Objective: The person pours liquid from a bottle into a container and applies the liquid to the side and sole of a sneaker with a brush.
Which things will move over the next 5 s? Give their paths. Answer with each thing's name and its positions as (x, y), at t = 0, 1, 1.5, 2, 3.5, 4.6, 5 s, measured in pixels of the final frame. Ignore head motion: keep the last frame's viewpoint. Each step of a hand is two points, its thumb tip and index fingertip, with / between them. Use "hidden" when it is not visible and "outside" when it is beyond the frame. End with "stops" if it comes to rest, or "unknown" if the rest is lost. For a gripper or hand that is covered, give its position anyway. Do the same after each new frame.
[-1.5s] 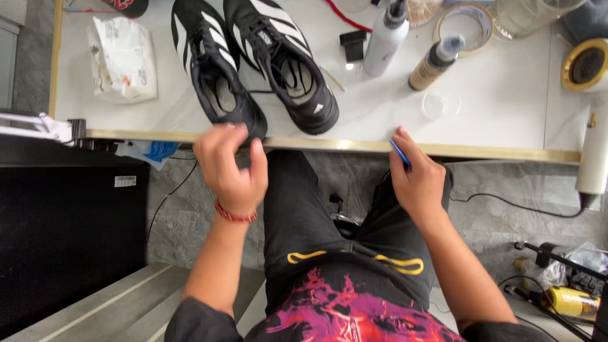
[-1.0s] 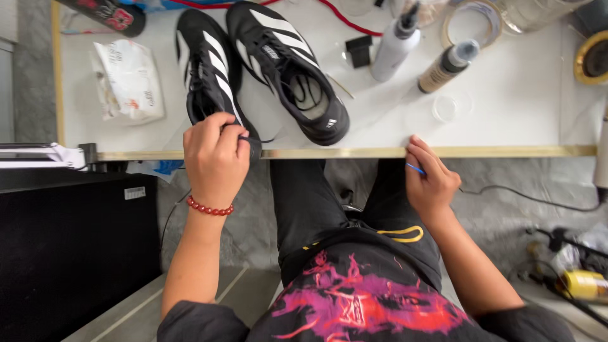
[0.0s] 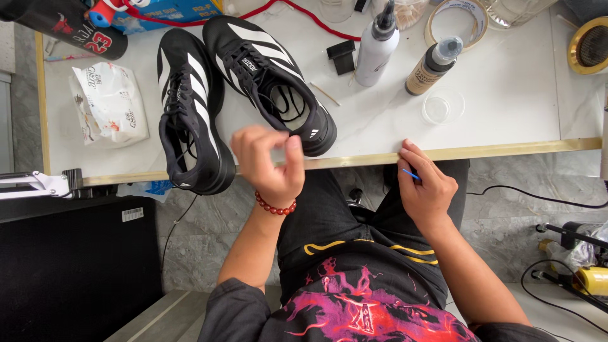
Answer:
black sneaker with white stripes: (270, 84) (257, 122) (264, 123) (274, 131) (259, 134) (254, 99) (254, 99)
thin blue paintbrush: (411, 175) (328, 253) (322, 269) (335, 277) (377, 243) (485, 98) (468, 184)
black paint bottle with tan label: (431, 67) (431, 67) (431, 67) (431, 67) (431, 67) (413, 113) (395, 211)
left hand: (293, 139)/(284, 142) (207, 159)/(223, 168) (215, 181)/(227, 178) (195, 217)/(218, 206) (175, 193)/(193, 163) (378, 186)/(355, 153) (385, 224)/(415, 203)
right hand: (400, 153)/(403, 144) (301, 220)/(300, 202) (297, 219)/(281, 215) (300, 231)/(291, 221) (341, 212)/(341, 201) (410, 122)/(439, 96) (426, 189)/(406, 160)

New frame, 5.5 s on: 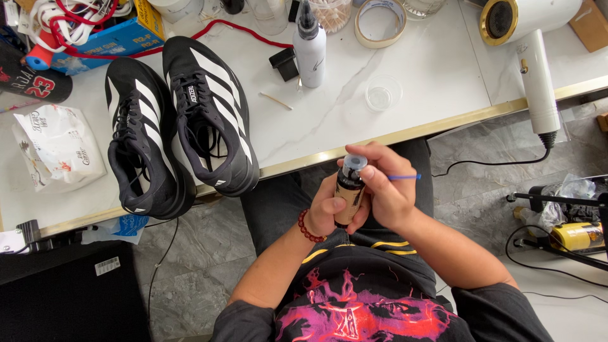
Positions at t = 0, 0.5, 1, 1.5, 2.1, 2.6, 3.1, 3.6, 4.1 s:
thin blue paintbrush: (399, 178) (405, 162) (401, 166) (354, 160) (286, 111) stops
black paint bottle with tan label: (349, 192) (362, 210) (349, 199) (356, 197) (383, 56) (367, 59) (373, 56) (369, 52) (362, 58)
left hand: (341, 199)/(367, 191) (349, 229)/(377, 198) (347, 224)/(362, 199) (356, 221)/(357, 185) (312, 157)/(303, 123) (307, 153)/(300, 122) (305, 155)/(299, 125) (301, 154)/(297, 126) (299, 154)/(297, 127)
right hand: (360, 160)/(342, 140) (372, 163)/(361, 185) (383, 152)/(358, 148) (351, 219)/(349, 176) (416, 40)/(410, 33) (393, 55)/(384, 44) (405, 51)/(396, 40) (399, 49)/(391, 39) (386, 44)/(387, 42)

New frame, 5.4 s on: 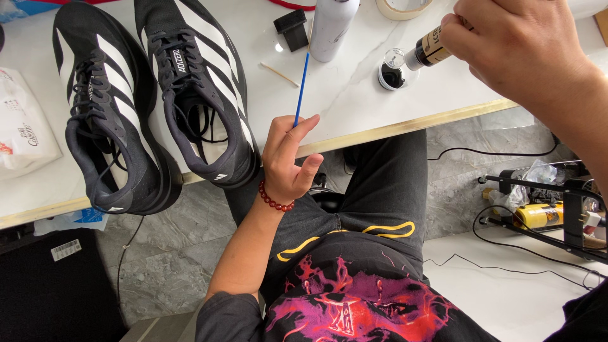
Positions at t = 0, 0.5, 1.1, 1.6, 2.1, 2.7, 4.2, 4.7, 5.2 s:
thin blue paintbrush: (300, 96) (302, 94) (300, 93) (299, 93) (300, 93) (301, 95) (309, 105) stops
black paint bottle with tan label: (437, 45) (442, 43) (441, 41) (442, 45) (444, 43) (446, 47) (481, 46) (481, 42) (489, 40)
right hand: (475, 35)/(471, 36) (475, 34)/(466, 29) (475, 28)/(465, 28) (473, 29)/(464, 30) (479, 31)/(469, 35) (478, 29)/(471, 36) (436, 64)/(474, 28) (451, 50)/outside (460, 31)/outside

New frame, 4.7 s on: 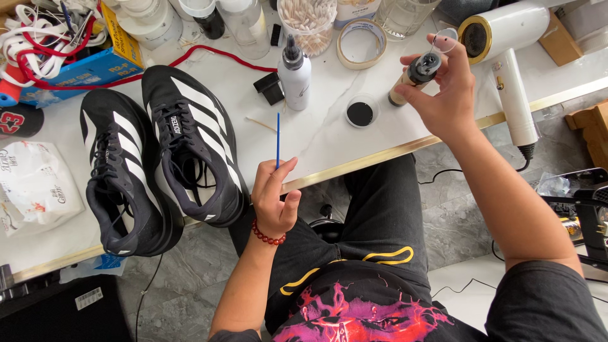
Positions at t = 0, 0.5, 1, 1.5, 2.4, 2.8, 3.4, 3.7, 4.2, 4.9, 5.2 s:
black sneaker with white stripes: (194, 144) (194, 144) (194, 144) (194, 144) (194, 144) (193, 145) (198, 160) (192, 182) (215, 193) (306, 200) (303, 201)
thin blue paintbrush: (278, 145) (281, 146) (277, 140) (264, 136) (432, 170) (443, 161) (341, 90) (300, 69) (332, 95) (345, 169) (347, 174)
black paint bottle with tan label: (414, 78) (411, 78) (397, 38) (333, 38) (327, 50) stops
white bottle with black nozzle: (295, 76) (295, 76) (295, 76) (295, 76) (295, 76) (295, 76) (295, 76) (287, 63) (288, 53) stops
left hand: (299, 190)/(294, 161) (303, 188)/(296, 158) (295, 185)/(292, 156) (281, 179)/(290, 159) (286, 227)/(274, 222) (214, 194)/(195, 205) (198, 242)/(176, 246) (189, 272)/(165, 274) (182, 288)/(167, 283) (275, 236)/(218, 181) (297, 159)/(273, 125)
right hand: (393, 86)/(427, 41) (391, 73)/(422, 30) (382, 51)/(406, 18) (325, 50)/outside (424, 171)/(407, 188) (451, 160)/(429, 174) (315, 112)/(333, 77) (273, 80)/(296, 47) (290, 100)/(304, 73) (322, 203)/(311, 136) (339, 201)/(315, 160)

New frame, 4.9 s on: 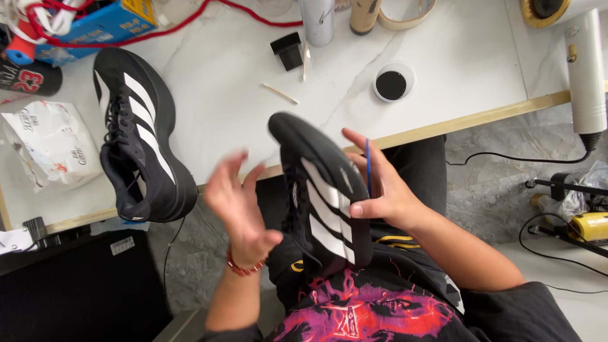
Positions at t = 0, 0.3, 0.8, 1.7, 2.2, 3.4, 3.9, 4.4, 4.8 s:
black sneaker with white stripes: (321, 195) (318, 196) (312, 191) (311, 160) (311, 161) (315, 161) stops
thin blue paintbrush: (369, 169) (370, 173) (508, 118) (437, 74) (453, 56) (448, 67) (445, 76) (441, 95) (451, 92)
left hand: (285, 240)/(228, 173) (315, 157)/(291, 107) (281, 130)/(276, 111) (288, 126)/(276, 105) (291, 128)/(279, 106) (303, 122)/(284, 105) (301, 127)/(283, 107) stops
right hand: (339, 211)/(333, 123) (357, 207)/(335, 149) (554, 96)/(475, 123) (397, 83)/(405, 81) (417, 66)/(420, 75) (412, 72)/(414, 76) (407, 81)/(406, 81) (398, 93)/(401, 92) (415, 88)/(417, 88)

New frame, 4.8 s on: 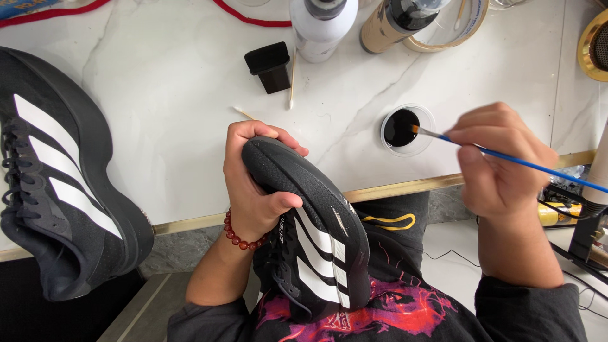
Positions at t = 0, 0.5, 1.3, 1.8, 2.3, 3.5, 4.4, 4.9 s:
black sneaker with white stripes: (312, 226) (307, 237) (314, 245) (313, 243) (312, 241) (311, 242) stops
thin blue paintbrush: (511, 159) (519, 150) (456, 220) (453, 217) (452, 217) (450, 206) (461, 198) (452, 207)
left hand: (299, 204)/(271, 132) (275, 211)/(277, 134) (285, 216)/(298, 139) (285, 218)/(297, 139) (283, 217)/(296, 139) (282, 216)/(295, 138) (284, 222)/(292, 143) (279, 227)/(290, 147)
right hand: (462, 134)/(464, 132) (525, 147)/(516, 145) (439, 234)/(428, 225) (435, 232)/(422, 227) (439, 229)/(426, 223) (436, 218)/(423, 212) (448, 213)/(437, 207) (439, 224)/(429, 214)

